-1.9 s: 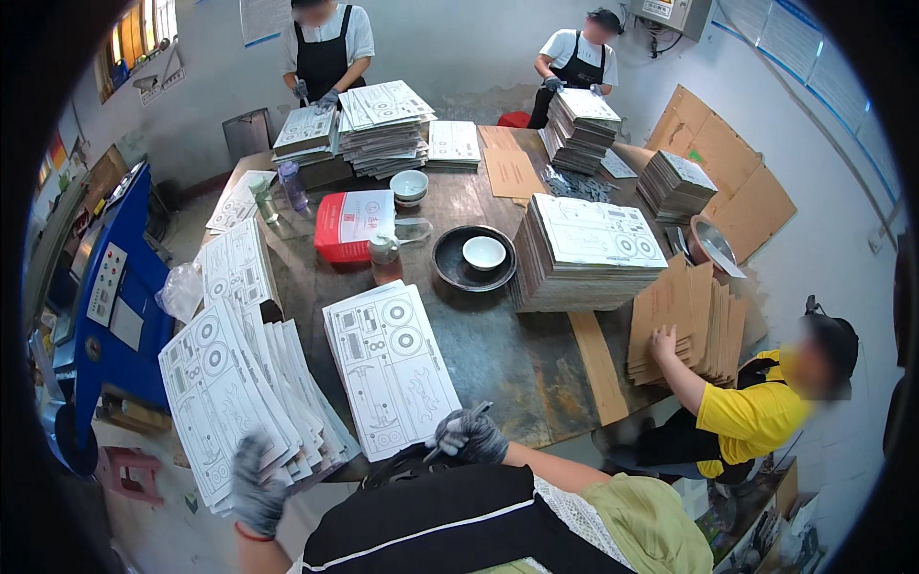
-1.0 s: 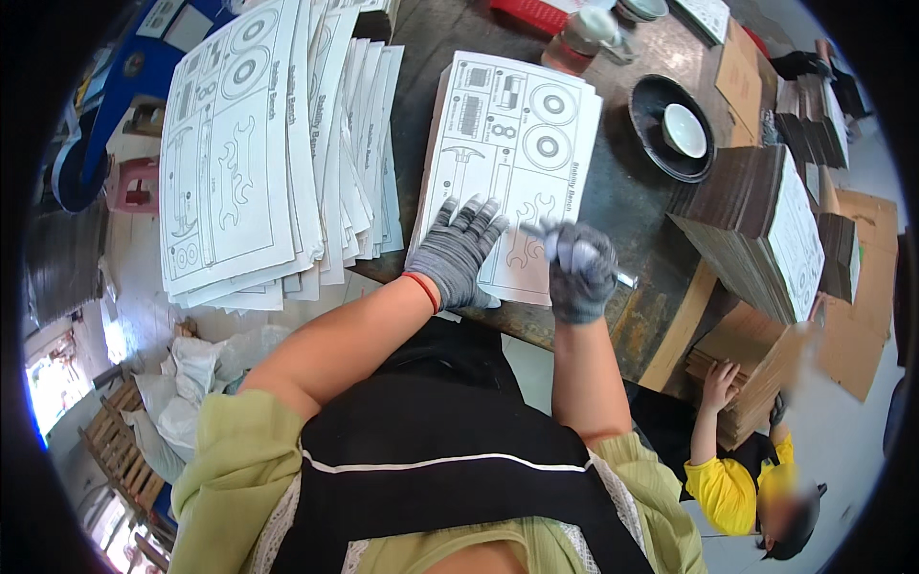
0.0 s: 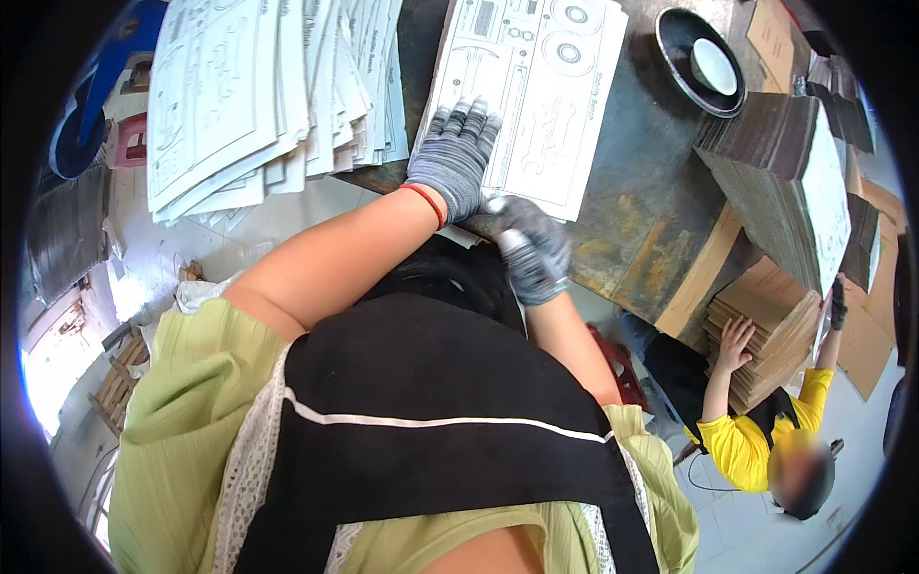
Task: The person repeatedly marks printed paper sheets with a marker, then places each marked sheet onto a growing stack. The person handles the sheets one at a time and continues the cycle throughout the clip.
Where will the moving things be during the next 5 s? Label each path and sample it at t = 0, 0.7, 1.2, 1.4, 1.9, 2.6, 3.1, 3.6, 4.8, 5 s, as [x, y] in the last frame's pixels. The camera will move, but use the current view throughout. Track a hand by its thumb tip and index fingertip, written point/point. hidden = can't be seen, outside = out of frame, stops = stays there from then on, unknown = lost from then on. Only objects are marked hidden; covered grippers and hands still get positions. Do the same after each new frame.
gray marker pen: [517, 244] [685, 295] [625, 236] [603, 189] [559, 110] [545, 250] [685, 301] [620, 253] [531, 149] [509, 241]
printed tool-diagram sheet: [528, 93] hidden [208, 73] [208, 73] [208, 73] [208, 73] hidden hidden hidden hidden
printed tool-diagram sheet: hidden [528, 81] [528, 81] [528, 81] [528, 81] [528, 81] outside [199, 88] stops
left hand: [495, 184]/[492, 115] [103, 184]/[96, 148] [398, 246]/[430, 198] [492, 210]/[504, 127] [496, 211]/[501, 130] [491, 199]/[489, 119] [118, 139]/[107, 103] [398, 235]/[428, 192] [505, 185]/[506, 112] [494, 172]/[503, 110]
right hand: [500, 235]/[505, 213] [693, 287]/[672, 284] [628, 226]/[599, 212] [601, 165]/[573, 179] [534, 92]/[534, 74] [519, 231]/[527, 218] [691, 294]/[677, 260] [615, 242]/[593, 221] [506, 132]/[509, 118] [481, 227]/[488, 208]

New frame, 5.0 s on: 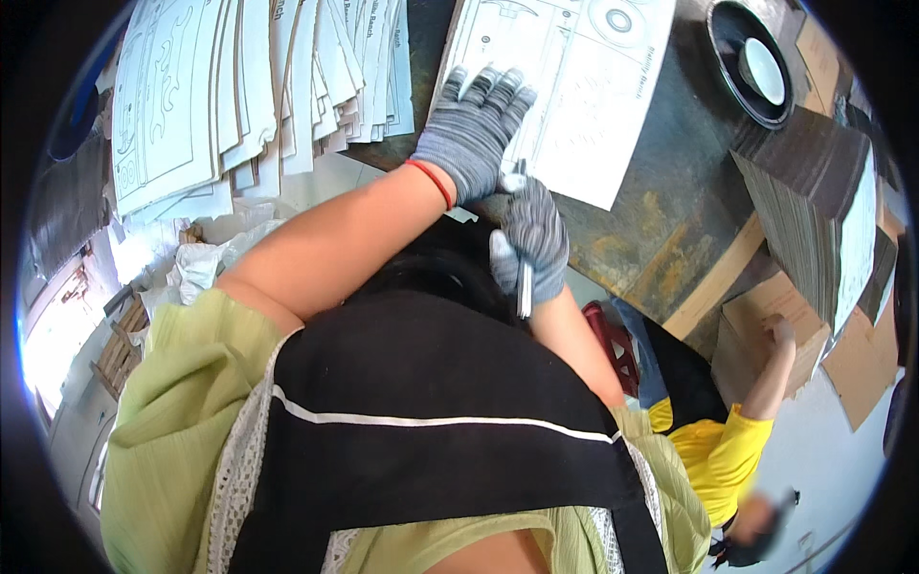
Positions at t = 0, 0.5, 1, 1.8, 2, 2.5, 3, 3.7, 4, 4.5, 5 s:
gray marker pen: [523, 244] [718, 338] [701, 265] [600, 84] [561, 141] [508, 237] [732, 324] [690, 292] [668, 263] [626, 74] [559, 140]
printed tool-diagram sheet: [560, 72] [574, 82] [161, 52] [184, 56] [184, 56] [184, 56] [184, 56] hidden hidden hidden hidden
printed tool-diagram sheet: hidden hidden [554, 45] [554, 45] [554, 45] [554, 45] [568, 23] [171, 23] [181, 45] stops
left hand: [511, 158]/[527, 88] [503, 198]/[531, 133] [156, 195]/[163, 135] [519, 182]/[529, 91] [516, 170]/[523, 93] [505, 157]/[522, 89] [543, 158]/[538, 109] [193, 198]/[183, 138] [488, 212]/[522, 148] [522, 193]/[524, 102] [514, 173]/[517, 101]
right hand: [493, 226]/[502, 204] [728, 335]/[712, 291] [710, 269]/[687, 224] [570, 59]/[569, 49] [523, 119]/[524, 106] [481, 233]/[484, 214] [732, 331]/[724, 294] [692, 293]/[659, 244] [666, 271]/[644, 223] [620, 54]/[604, 62] [521, 118]/[520, 103]

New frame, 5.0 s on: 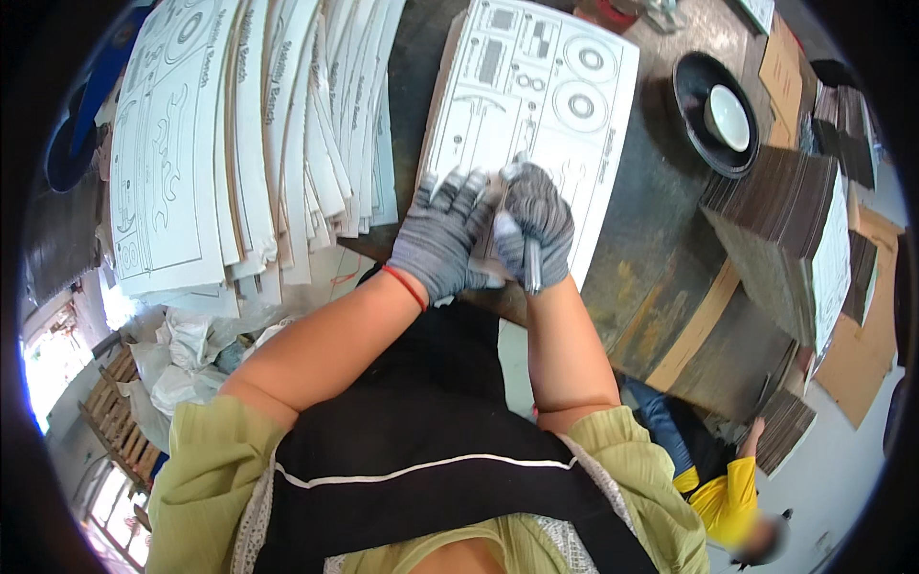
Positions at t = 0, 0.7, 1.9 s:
gray marker pen: [530, 232] [726, 401] [567, 174]
printed tool-diagram sheet: [531, 129] [567, 121] [174, 133]
right hand: [493, 214]/[492, 199] [732, 398]/[718, 372] [541, 152]/[537, 130]

